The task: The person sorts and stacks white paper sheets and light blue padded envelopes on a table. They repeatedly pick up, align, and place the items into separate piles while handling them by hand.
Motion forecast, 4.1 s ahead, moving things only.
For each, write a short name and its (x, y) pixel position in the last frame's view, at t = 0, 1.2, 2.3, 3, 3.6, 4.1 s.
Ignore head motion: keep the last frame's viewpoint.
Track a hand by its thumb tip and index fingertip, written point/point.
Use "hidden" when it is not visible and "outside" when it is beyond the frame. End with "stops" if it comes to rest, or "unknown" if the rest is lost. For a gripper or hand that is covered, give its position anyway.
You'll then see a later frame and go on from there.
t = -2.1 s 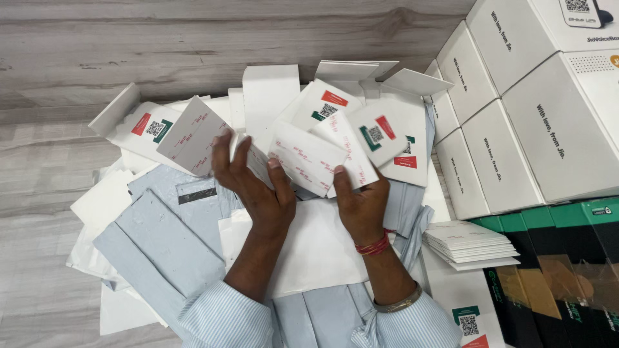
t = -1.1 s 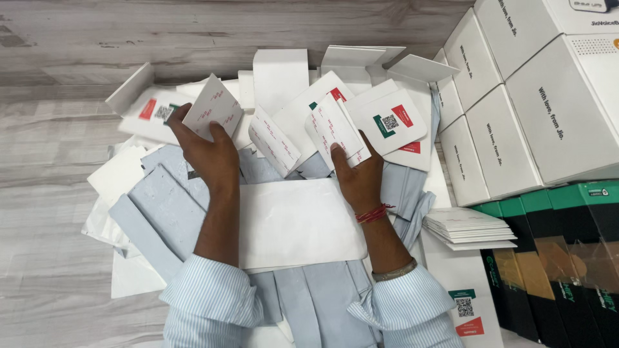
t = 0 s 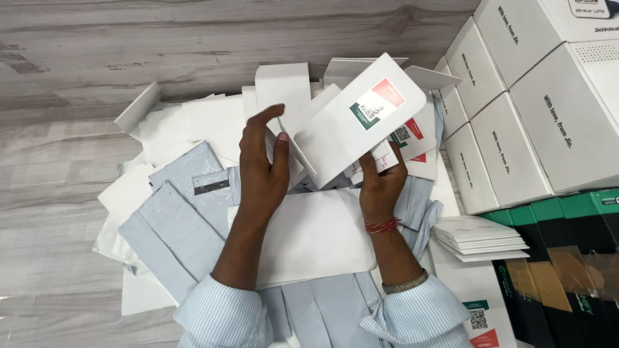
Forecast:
small bunch of white QR code stands: (392, 145) (341, 141) (341, 153) (346, 150) (377, 144) (364, 161)
white L-shaped QR code stand: (141, 111) (141, 111) (132, 110) (141, 73) (320, 167) hidden
left hand: (283, 135)/(280, 108) (313, 169)/(281, 111) (120, 128)/(118, 115) (117, 39)/(135, 39) (330, 189)/(311, 168) (343, 222)/(306, 130)
right hand: (364, 151)/(368, 140) (328, 167)/(318, 148) (309, 177)/(311, 169) (339, 171)/(333, 168) (384, 140)/(374, 162) (337, 168)/(339, 173)

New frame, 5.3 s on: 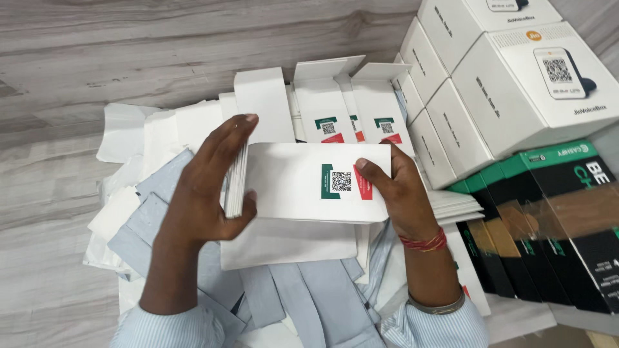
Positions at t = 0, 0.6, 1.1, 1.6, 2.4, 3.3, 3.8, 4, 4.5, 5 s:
small bunch of white QR code stands: (305, 182) (395, 275) (468, 274) (445, 253) hidden hidden hidden hidden hidden hidden
white L-shaped QR code stand: (263, 108) (263, 108) (263, 108) (263, 108) (263, 108) (263, 108) (263, 108) (263, 108) (225, 91) (257, 118)
white L-shaped QR code stand: (379, 108) (379, 108) (379, 108) (379, 108) (379, 108) (379, 108) (352, 107) (346, 106) (302, 91) (277, 128)
left hand: (247, 197)/(247, 128) (372, 252)/(388, 230) (456, 262)/(451, 223) (420, 230)/(413, 194) (404, 207)/(402, 193) (306, 151)/(294, 141) (307, 151)/(297, 147) (286, 143)/(258, 122) (257, 128)/(225, 112) (273, 132)/(264, 124)
right hand: (359, 164)/(358, 152) (353, 311)/(393, 238) (431, 293)/(467, 248) (416, 248)/(431, 230) (428, 235)/(459, 227) (343, 149)/(369, 129) (331, 138)/(361, 128) (329, 144)/(359, 129) (325, 125)/(323, 133) (292, 157)/(303, 136)

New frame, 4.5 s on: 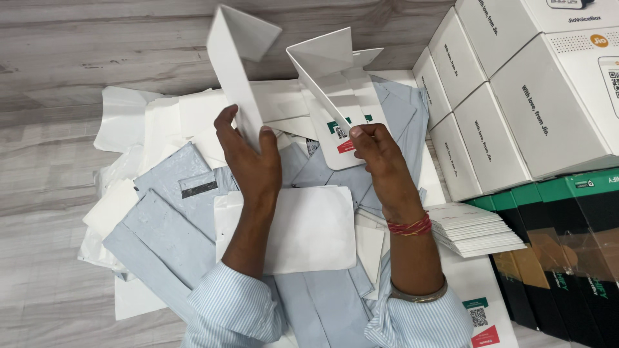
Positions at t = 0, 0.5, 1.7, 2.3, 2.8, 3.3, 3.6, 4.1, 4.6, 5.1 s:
white L-shaped QR code stand: (239, 77) (273, 109) (252, 101) (247, 102) (251, 101) (249, 104) (251, 102) (248, 103) (253, 99) (291, 84)
white L-shaped QR code stand: (327, 82) (295, 122) hidden hidden hidden hidden hidden hidden hidden hidden
white L-shaped QR code stand: (334, 130) (334, 130) (285, 129) (274, 138) hidden hidden hidden hidden hidden hidden
white L-shaped QR code stand: hidden hidden (341, 109) (340, 111) (290, 138) (285, 145) (285, 142) (282, 144) (271, 109) hidden
white L-shaped QR code stand: (373, 109) (373, 109) (373, 109) (373, 109) (373, 109) (348, 107) (350, 109) (349, 108) (313, 161) (352, 180)
left hand: (274, 127)/(239, 105) (292, 131)/(282, 119) (272, 124)/(251, 121) (256, 130)/(247, 127) (272, 131)/(247, 120) (258, 131)/(247, 120) (258, 132)/(246, 121) (258, 133)/(245, 122) (273, 124)/(247, 123) (316, 155)/(281, 120)
right hand: (355, 129)/(350, 136) (313, 162)/(326, 138) (290, 186)/(308, 148) (324, 154)/(363, 128) (296, 178)/(320, 153) (351, 134)/(387, 117) (337, 143)/(379, 128) (336, 136)/(377, 130) (328, 177)/(333, 181) (354, 197)/(367, 182)

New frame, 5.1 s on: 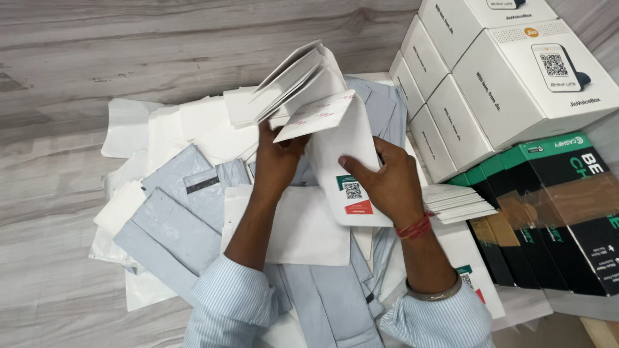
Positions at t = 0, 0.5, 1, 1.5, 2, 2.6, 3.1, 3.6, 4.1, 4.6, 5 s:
nested bunch of white QR code stands: hidden (323, 135) (335, 153) (310, 164) (305, 166) (286, 153) hidden hidden hidden hidden hidden
thick stack of white QR code stands: (458, 240) (458, 240) (458, 240) (458, 240) (451, 245) (327, 191) (319, 174) (324, 156) (324, 143) (432, 192) (432, 226)
left hand: (310, 133)/(279, 107) (318, 156)/(273, 110) (302, 136)/(296, 126) (284, 121)/(282, 115) (282, 123)/(276, 115) (287, 96)/(276, 115) (300, 159)/(287, 120) (285, 137)/(272, 100) (300, 144)/(278, 119) (428, 173)/(425, 145) (460, 218)/(442, 194)
right hand: (344, 162)/(355, 152) (347, 178)/(362, 159) (346, 157)/(359, 141) (392, 190)/(395, 175) (464, 209)/(440, 184) (317, 144)/(300, 137) (303, 145)/(338, 103) (322, 145)/(340, 128) (326, 149)/(346, 117) (396, 226)/(453, 179) (407, 241)/(439, 209)

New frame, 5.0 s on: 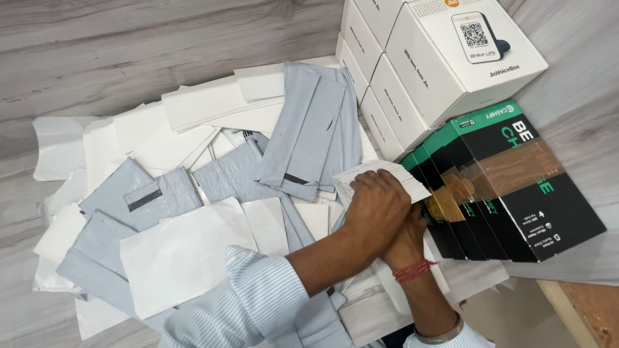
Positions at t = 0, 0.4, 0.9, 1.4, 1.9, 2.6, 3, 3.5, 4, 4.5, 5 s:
thick stack of white QR code stands: (387, 208) (390, 204) (390, 194) (375, 196) (392, 194) (368, 228) stops
bunch of light blue envelopes: (311, 128) (315, 112) (304, 107) (296, 130) (289, 141) (261, 152) (223, 146) (219, 190) (195, 172) (182, 172) (222, 209)
light blue envelope: hidden hidden hidden (325, 61) (325, 61) (325, 61) (296, 76) (299, 125) stops
bundle of long white envelopes: hidden hidden hidden hidden hidden hidden hidden (290, 90) (287, 82) (288, 73) (293, 86)
left hand: (397, 201)/(378, 178) (346, 150)/(353, 137) (343, 149)/(338, 140) (320, 112)/(313, 82) (298, 118)/(288, 85) (246, 104)/(228, 93) (233, 104)/(217, 91) (233, 110)/(206, 90) (226, 112)/(202, 95) (224, 110)/(200, 93) (276, 100)/(260, 83)
right hand: (358, 228)/(386, 192) (354, 213)/(372, 187) (356, 204)/(383, 186) (350, 212)/(367, 219) (366, 209)/(391, 188) (305, 112)/(314, 96) (298, 85)/(319, 65) (303, 167)/(314, 169) (293, 103)/(299, 66) (292, 92)/(301, 53) (298, 101)/(325, 81)

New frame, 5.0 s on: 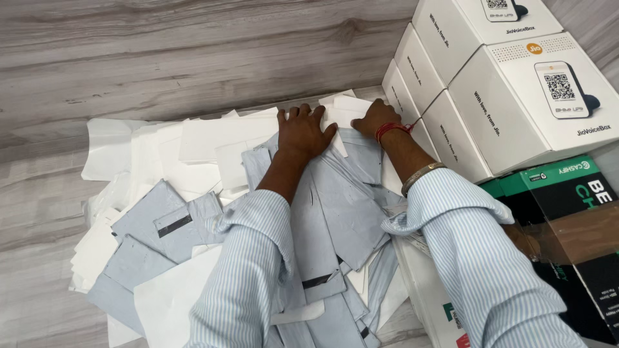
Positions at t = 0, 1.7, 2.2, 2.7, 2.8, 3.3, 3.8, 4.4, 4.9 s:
bundle of long white envelopes: (350, 111) (416, 103) (328, 187) (355, 192) (357, 188) (376, 163) (369, 157) (368, 169) (415, 121)
left hand: (335, 126)/(320, 107) (405, 112)/(355, 50) (357, 196)/(318, 134) (368, 180)/(342, 149) (376, 183)/(344, 144) (396, 245)/(387, 177) (392, 210)/(377, 180) (344, 95)/(352, 90) (395, 149)/(395, 140)
right hand: (352, 126)/(381, 108) (465, 7)/outside (362, 107)/(366, 116) (352, 118)/(349, 130) (353, 122)/(351, 128) (367, 112)/(358, 131) (353, 122)/(347, 133) (355, 111)/(336, 136) (437, 71)/(397, 79)

